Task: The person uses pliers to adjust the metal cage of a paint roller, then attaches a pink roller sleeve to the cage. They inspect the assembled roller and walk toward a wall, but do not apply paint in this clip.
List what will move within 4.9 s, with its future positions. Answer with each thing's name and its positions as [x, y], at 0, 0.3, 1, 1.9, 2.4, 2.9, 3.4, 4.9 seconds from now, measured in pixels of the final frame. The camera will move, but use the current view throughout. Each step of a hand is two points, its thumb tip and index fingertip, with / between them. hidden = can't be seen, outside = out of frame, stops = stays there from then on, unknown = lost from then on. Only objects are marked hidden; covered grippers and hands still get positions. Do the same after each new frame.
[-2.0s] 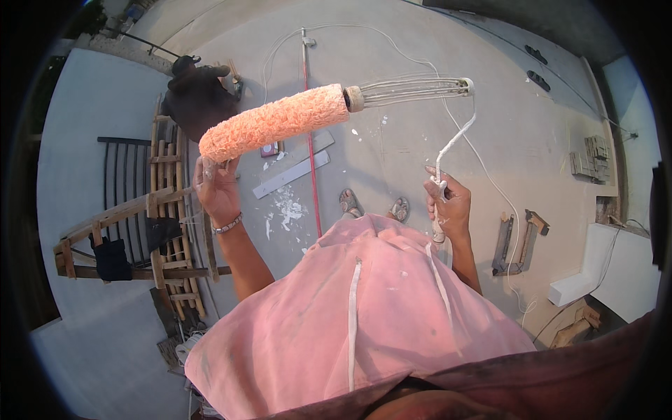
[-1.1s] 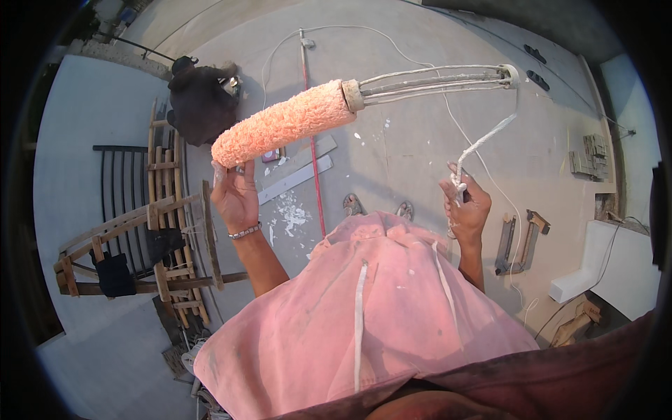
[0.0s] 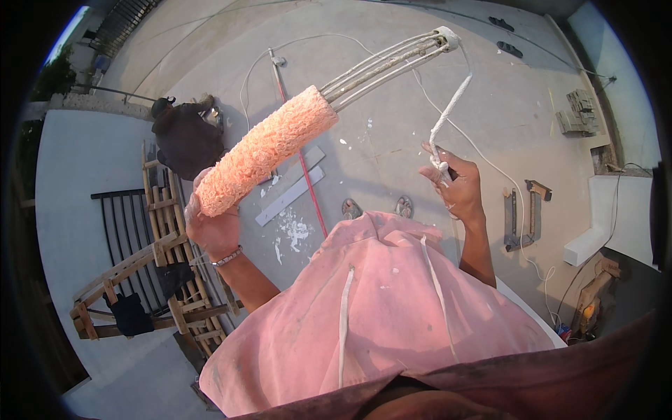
pink fluffy roller sleeve: [266, 147] [262, 145] [264, 155] [360, 128] [419, 66] [515, 57] [526, 11] [582, 19]
wire-cage paint roller frame with white handle: [466, 80] [435, 95] [410, 118] [364, 201] [339, 107] [403, 36] [448, 2] [549, 0]
left hand: [187, 199]/[209, 165] [166, 167]/[194, 130] [199, 168]/[221, 139] [160, 137]/[197, 77] [340, 113]/[352, 113] [415, 48]/[417, 47] [457, 13]/[458, 14] [550, 4]/[550, 5]
right hand: [420, 171]/[426, 145] [409, 179]/[416, 148] [391, 208]/[398, 167] [350, 176]/[346, 156] [352, 149]/[348, 134] [440, 84]/[440, 83] [576, 56]/[570, 66] unknown

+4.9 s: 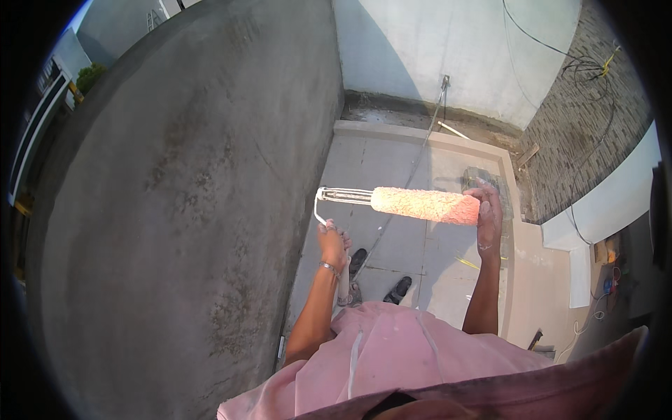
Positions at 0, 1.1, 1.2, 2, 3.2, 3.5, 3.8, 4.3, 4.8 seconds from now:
pink fluffy roller sleeve: [425, 206] [363, 29] [365, 30] [369, 25] [356, 19] [359, 23] [360, 21] [352, 3] [350, 5]
wire-cage paint roller frame with white handle: [317, 212] [305, 43] [307, 45] [299, 43] [318, 39] [325, 45] [325, 53] [330, 44] [324, 47]
left hand: [330, 223]/[332, 225] [313, 51]/[318, 50] [315, 50]/[319, 50] [307, 46]/[314, 46] [324, 41]/[333, 44] [335, 48]/[339, 49] [338, 55]/[332, 60] [321, 41]/[329, 41] [313, 43]/[322, 42]
right hand: [481, 207]/[473, 190] [383, 23]/[378, 26] [386, 21]/[381, 25] [397, 14]/[388, 16] [384, 14]/[377, 12] [386, 20]/[380, 19] [385, 18]/[379, 17] outside/[361, 4] outside/[351, 5]

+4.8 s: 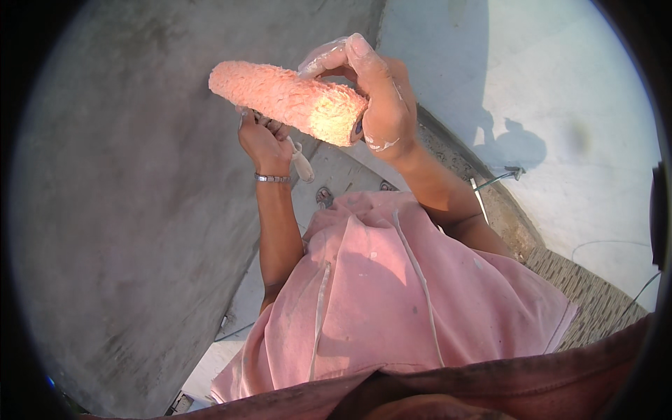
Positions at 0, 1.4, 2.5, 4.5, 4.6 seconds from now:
pink fluffy roller sleeve: [289, 98] outside outside [364, 79] [342, 58]
wire-cage paint roller frame with white handle: [262, 121] [269, 28] outside [406, 71] [388, 47]
left hand: [245, 104]/[258, 111] [286, 41]/[299, 44] [68, 84]/[55, 76] unknown
right hand: [356, 41]/[310, 76] [345, 117]/[329, 118] outside [412, 106]/[414, 104] [398, 85]/[401, 85]

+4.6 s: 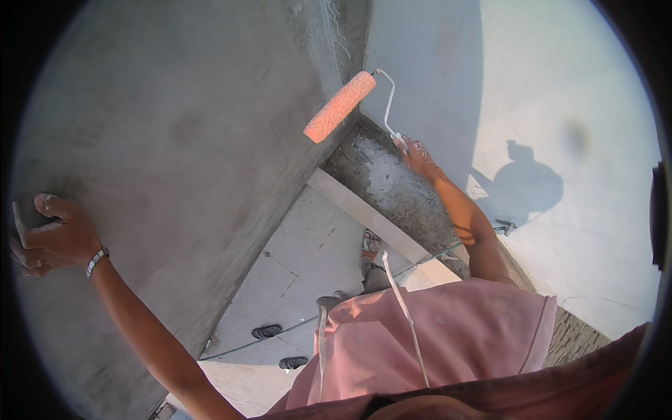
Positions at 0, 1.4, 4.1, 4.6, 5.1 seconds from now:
pink fluffy roller sleeve: [339, 106] [321, 38] hidden [408, 193] [414, 240]
wire-cage paint roller frame with white handle: [391, 97] [371, 48] [379, 58] [440, 198] [435, 260]
right hand: [396, 142]/[400, 139] [370, 93]/[372, 96] [363, 64]/[367, 58] [433, 223]/[435, 216] [422, 261]/[420, 264]

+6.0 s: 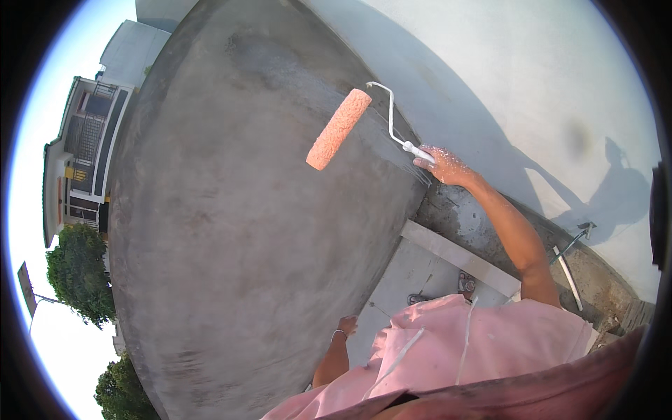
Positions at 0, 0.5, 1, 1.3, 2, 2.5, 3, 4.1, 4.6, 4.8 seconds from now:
pink fluffy roller sleeve: [338, 128] [249, 119] [461, 196] [293, 149] [476, 206] [394, 217] [337, 295] outside [362, 413] [352, 418]
wire-cage paint roller frame with white handle: [391, 113] [316, 94] [491, 187] [491, 187] [492, 187] [436, 198] [385, 270] [407, 399] [365, 384] [340, 400]
left hand: [354, 321]/[356, 319] [391, 370]/[395, 367] [371, 376]/[375, 375] [352, 342]/[355, 339] [413, 396]/[412, 394] [363, 316]/[368, 312] [310, 318]/[327, 295] outside outside/[353, 419] outside
right hand: [411, 162]/[416, 153] [355, 124]/[357, 107] [501, 220]/[506, 212] [409, 146]/[409, 131] [499, 210]/[504, 203] [456, 245]/[464, 236] [405, 297]/[408, 284] [379, 260]/[369, 243] [338, 371]/[337, 367] [338, 410]/[332, 405]

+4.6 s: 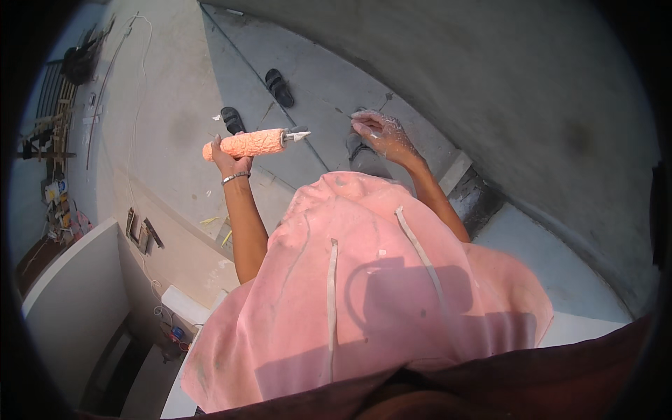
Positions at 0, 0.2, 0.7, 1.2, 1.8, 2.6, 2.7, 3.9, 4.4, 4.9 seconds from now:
pink fluffy roller sleeve: [247, 145] [248, 149] [245, 133] [230, 115] [166, 180] [120, 184] [118, 184] [109, 189] [105, 193] [87, 206]
wire-cage paint roller frame with white handle: [300, 135] [301, 139] [295, 142] [247, 128] [215, 118] [101, 153] [97, 155] [81, 164] [86, 156] [107, 128]
left hand: [211, 137]/[227, 134] [213, 140]/[225, 136] [215, 130]/[234, 119] [223, 105]/[233, 105] [161, 172]/[170, 168] [123, 175]/[126, 165] [121, 175]/[125, 165] [108, 180]/[112, 171] [104, 181]/[109, 171] [94, 187]/[95, 181]
right hand: [357, 125]/[356, 114] [304, 167]/[304, 147] [286, 147]/[295, 149] [238, 132]/[251, 129] [212, 111]/[239, 118] [106, 146]/[92, 138] [103, 148]/[88, 142] [93, 157]/[69, 158] [103, 140]/[70, 160] [125, 134]/[100, 125]

